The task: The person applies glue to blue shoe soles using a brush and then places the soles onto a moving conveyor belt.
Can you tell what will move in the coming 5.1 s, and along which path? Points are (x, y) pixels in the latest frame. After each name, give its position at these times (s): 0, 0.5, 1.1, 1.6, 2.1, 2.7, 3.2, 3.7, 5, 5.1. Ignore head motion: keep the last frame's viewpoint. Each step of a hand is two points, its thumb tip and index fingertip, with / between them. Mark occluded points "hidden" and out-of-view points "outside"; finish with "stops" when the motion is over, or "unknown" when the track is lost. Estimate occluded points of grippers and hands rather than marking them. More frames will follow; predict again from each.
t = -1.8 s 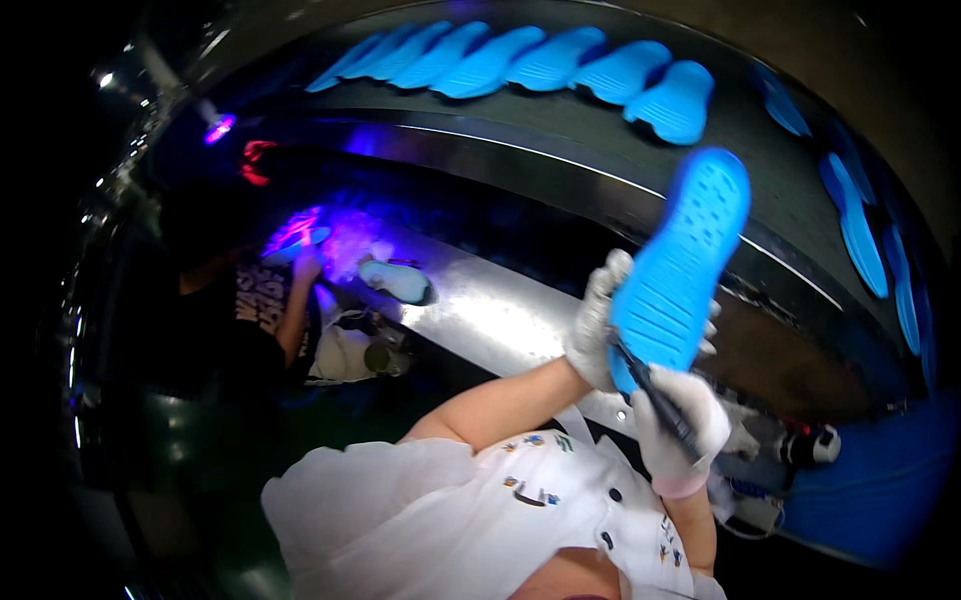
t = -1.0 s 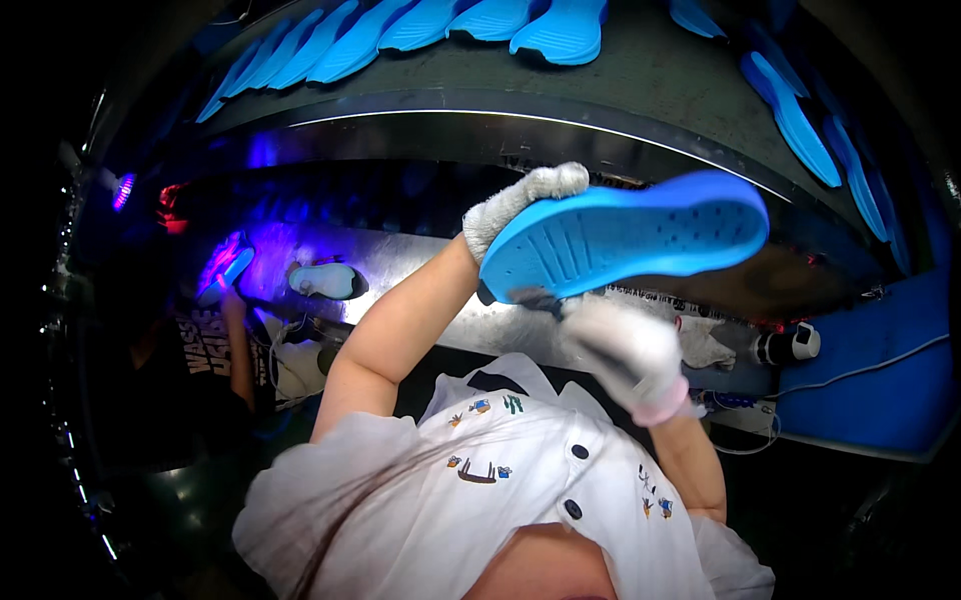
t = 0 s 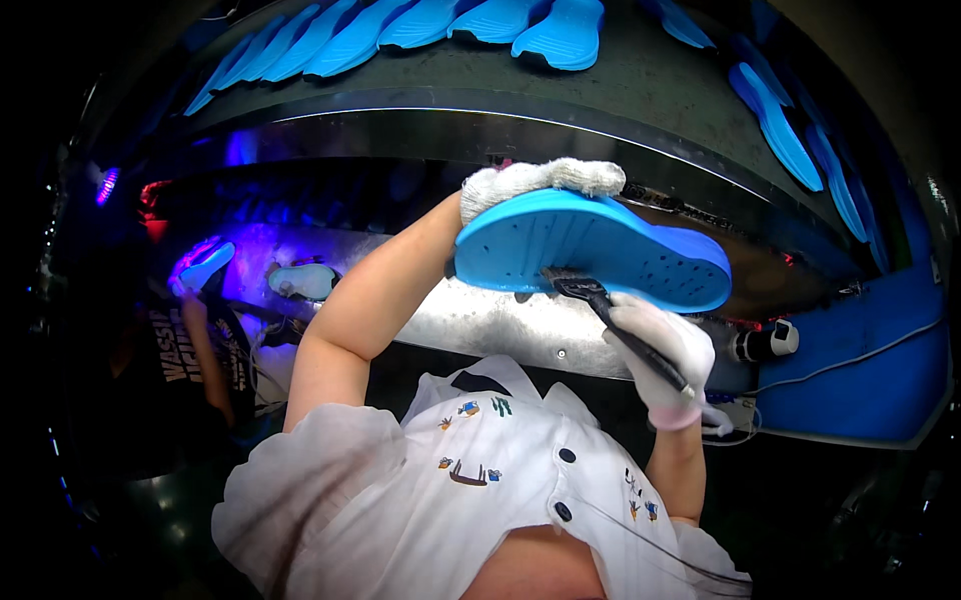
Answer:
black glue brush with hose: (623, 327) (658, 347) (692, 311) (698, 299) (580, 274) (556, 295) (594, 288) (529, 345) (664, 318) (667, 315)
blue shoe sole: (593, 250) (650, 135) (703, 75) stops
blue shoe sole: (562, 36) (562, 36) (562, 36) (491, 133) (530, 174) (561, 190) (556, 186) (576, 262) (621, 11) outside
left hand: (586, 198)/(617, 182) (599, 51)/(679, 141) (544, 84)/(534, 66) (434, 117)/(548, 150) (449, 179)/(564, 177) (472, 197)/(599, 210) (482, 161)/(592, 181) (537, 192)/(550, 209) outside/(633, 24) outside/(631, 20)
right hand: (611, 336)/(615, 316) (630, 354)/(651, 333) (682, 312)/(694, 295) (703, 300)/(699, 287) (570, 270)/(582, 256) (548, 300)/(551, 279) (569, 296)/(576, 273) (531, 357)/(522, 342) (632, 342)/(657, 310) (637, 338)/(660, 310)

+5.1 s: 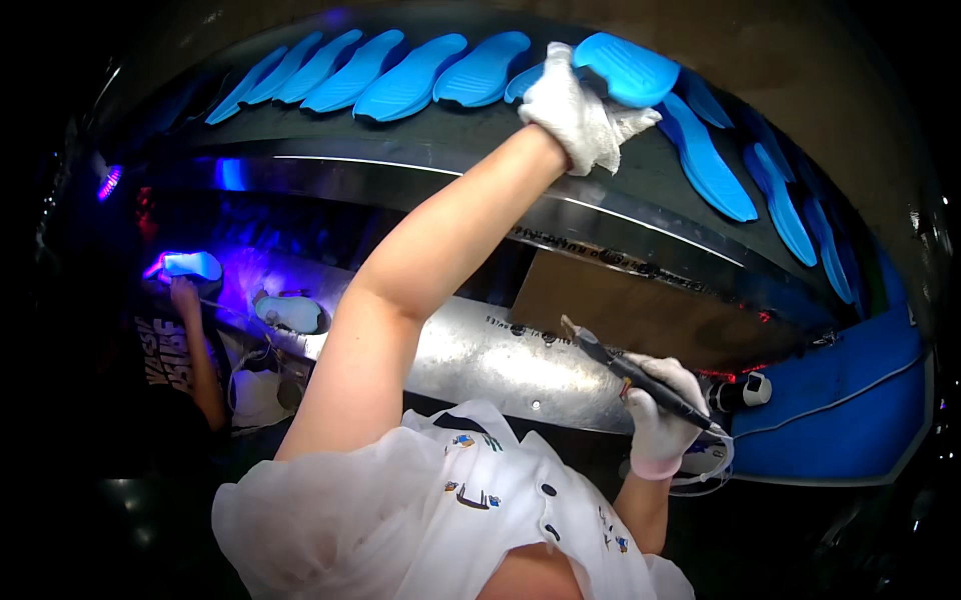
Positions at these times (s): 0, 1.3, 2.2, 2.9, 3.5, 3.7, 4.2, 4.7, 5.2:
black glue brush with hose: (643, 376) (652, 256) (599, 315) (551, 359) (528, 380) (558, 374) (598, 365) (640, 368) (643, 352)
blue shoe sole: (626, 69) (723, 173) stops
blue shoe sole: (524, 82) (550, 248) (551, 264) (567, 282) (544, 310) (541, 308) (542, 288) (665, 142) (665, 142)
blue shoe sole: (480, 70) (480, 70) (480, 70) (480, 70) (480, 70) (480, 70) (480, 70) (480, 70) (509, 105)
left hand: (591, 55)/(632, 87) (461, 225)/(566, 246) (457, 254)/(558, 266) (492, 216)/(556, 251) (538, 244)/(549, 258) (527, 246)/(549, 249) (513, 206)/(539, 227) (641, 210)/(635, 213) (491, 163)/(484, 148)
right hand: (613, 396)/(636, 371) (649, 261)/(651, 256) (546, 345)/(561, 325) (535, 380)/(538, 362) (533, 402)/(521, 384) (542, 393)/(535, 375) (576, 380)/(580, 362) (629, 375)/(641, 355) (641, 358)/(647, 345)

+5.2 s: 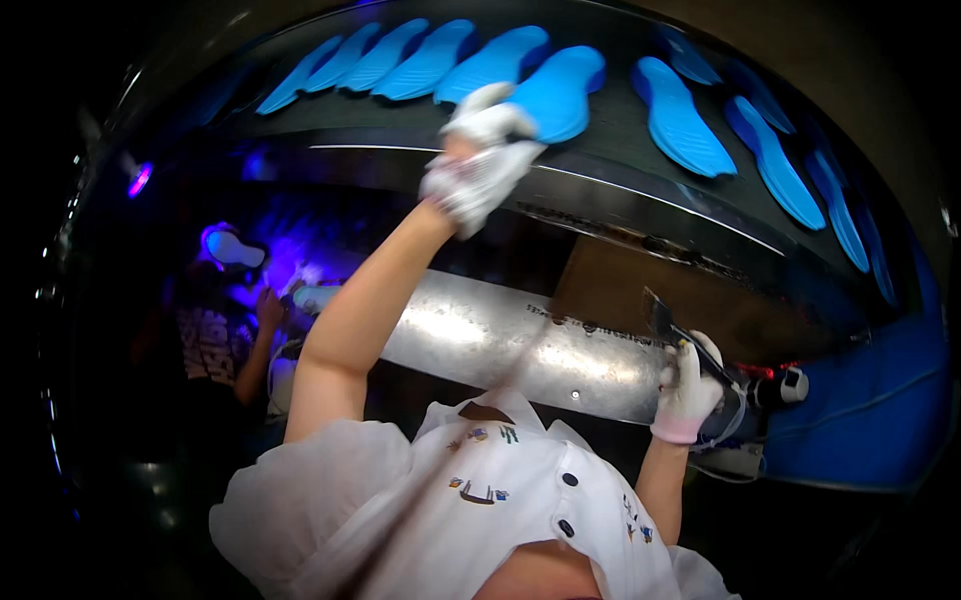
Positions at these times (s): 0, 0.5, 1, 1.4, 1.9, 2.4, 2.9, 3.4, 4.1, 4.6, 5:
black glue brush with hose: (686, 340) (692, 343) (627, 342) (666, 288) (585, 390) (561, 361) (576, 356) (617, 351) (655, 360) (676, 331) (670, 337)
blue shoe sole: (556, 94) (541, 182) (575, 232) (610, 262) (600, 239) (607, 276) (597, 301) (588, 278) (622, 92) stops
blue shoe sole: (493, 63) (493, 63) (493, 63) (493, 63) (493, 63) (493, 63) (493, 63) (493, 63) (493, 63) (531, 102) (459, 125)
left hand: (539, 151)/(532, 137) (463, 169)/(576, 199) (482, 236)/(593, 241) (504, 247)/(615, 256) (508, 213)/(620, 237) (546, 204)/(593, 231) (579, 226)/(599, 237) (551, 203)/(577, 208) (600, 146)/(618, 165) (486, 152)/(490, 138) (392, 175)/(497, 161)
right hand: (685, 347)/(690, 334) (697, 338)/(696, 329) (606, 324)/(623, 308) (630, 300)/(637, 286) (569, 369)/(577, 348) (561, 374)/(554, 359) (569, 378)/(562, 362) (602, 375)/(600, 355) (639, 367)/(652, 347) (667, 333)/(673, 320) (680, 337)/(675, 326)

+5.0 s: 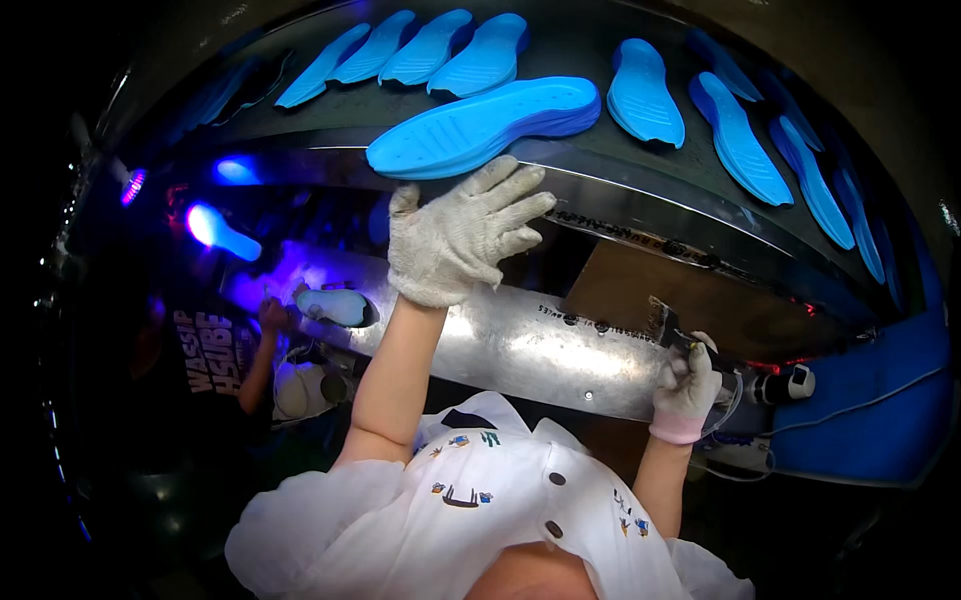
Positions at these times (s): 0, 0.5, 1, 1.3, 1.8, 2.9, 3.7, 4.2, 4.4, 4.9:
black glue brush with hose: (688, 342) (689, 346) (667, 196) (539, 319) (518, 302) (534, 321) (547, 320) (603, 294) (628, 284) (658, 308)
blue shoe sole: (480, 127) (493, 123) (536, 179) (491, 176) (524, 206) (540, 252) (519, 233) (518, 217) (521, 211) (598, 73)
left hand: (399, 180)/(512, 163) (416, 118)/(531, 160) (474, 175)/(587, 219) (434, 203)/(550, 223) (444, 231)/(556, 237) (489, 189)/(532, 210) (490, 167)/(521, 191) (478, 152)/(508, 162) (457, 138)/(493, 149) (552, 118)/(580, 136)
right hand: (698, 342)/(692, 331) (701, 350)/(697, 336) (657, 198)/(665, 196) (532, 299)/(545, 280) (542, 270)/(542, 252) (507, 344)/(502, 322) (544, 330)/(530, 304) (585, 305)/(582, 283) (607, 301)/(608, 275) (646, 316)/(658, 290)

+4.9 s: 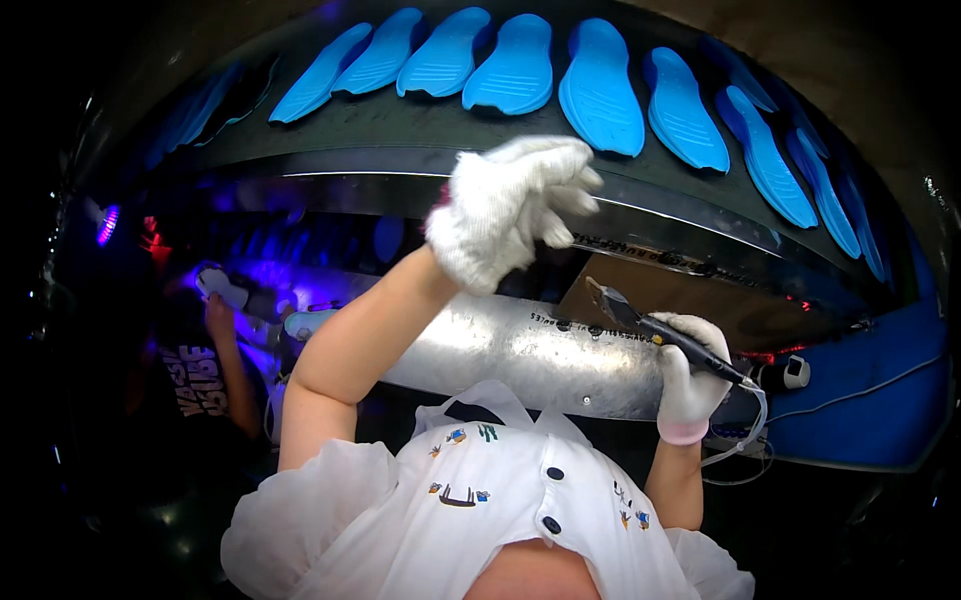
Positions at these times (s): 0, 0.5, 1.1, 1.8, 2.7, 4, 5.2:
black glue brush with hose: (668, 336) (686, 319) (612, 219) (598, 292) (549, 363) (595, 390) (690, 319)
blue shoe sole: (510, 66) (487, 112) (506, 229) (520, 254) (551, 291) (509, 267) (678, 103)
blue shoe sole: (444, 54) (444, 54) (444, 54) (444, 54) (444, 54) (444, 54) (450, 162)
left hand: (553, 138)/(581, 153) (473, 192)/(464, 167) (412, 236)/(542, 231) (417, 258)/(543, 243) (507, 231)/(545, 248) (463, 179)/(535, 213) (359, 215)/(387, 187)
right hand: (657, 344)/(669, 319) (686, 319)/(685, 305) (603, 227)/(613, 215) (563, 313)/(575, 295) (527, 389)/(515, 368) (587, 394)/(585, 370) (692, 314)/(686, 305)

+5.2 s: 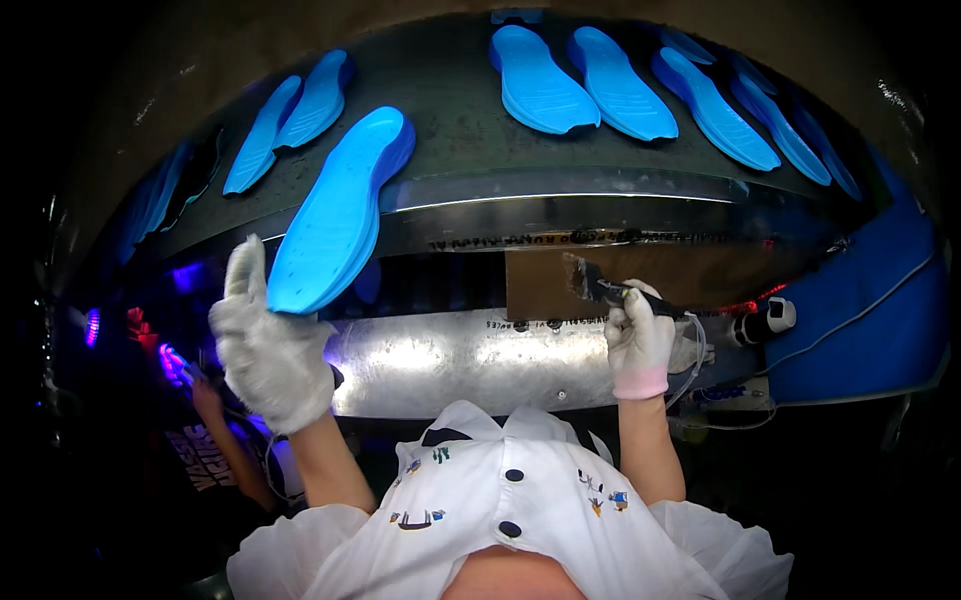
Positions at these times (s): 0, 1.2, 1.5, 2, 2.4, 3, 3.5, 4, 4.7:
black glue brush with hose: (631, 295) (505, 293) (504, 296) (460, 415) (469, 368) (449, 381) (493, 401) (572, 331) (581, 292)
blue shoe sole: (339, 210) (446, 282) (432, 270) (423, 261) (453, 295) (434, 305) (402, 258) (414, 104) (414, 104)
blue shoe sole: (315, 99) (315, 99) (315, 99) (315, 99) (315, 99) (315, 99) (315, 99) (315, 99) (315, 223)
left hand: (274, 277)/(297, 245) (362, 294)/(472, 256) (347, 280)/(461, 243) (343, 237)/(457, 223) (393, 237)/(425, 238) (398, 237)/(439, 226) (328, 179)/(421, 201) (387, 146)/(384, 126) (209, 294)/(272, 242)
right hand: (630, 290)/(624, 282) (486, 299)/(491, 283) (469, 341)/(468, 311) (459, 401)/(447, 382) (456, 397)/(439, 384) (462, 398)/(442, 378) (483, 406)/(468, 383) (557, 344)/(557, 319) (580, 287)/(576, 279)

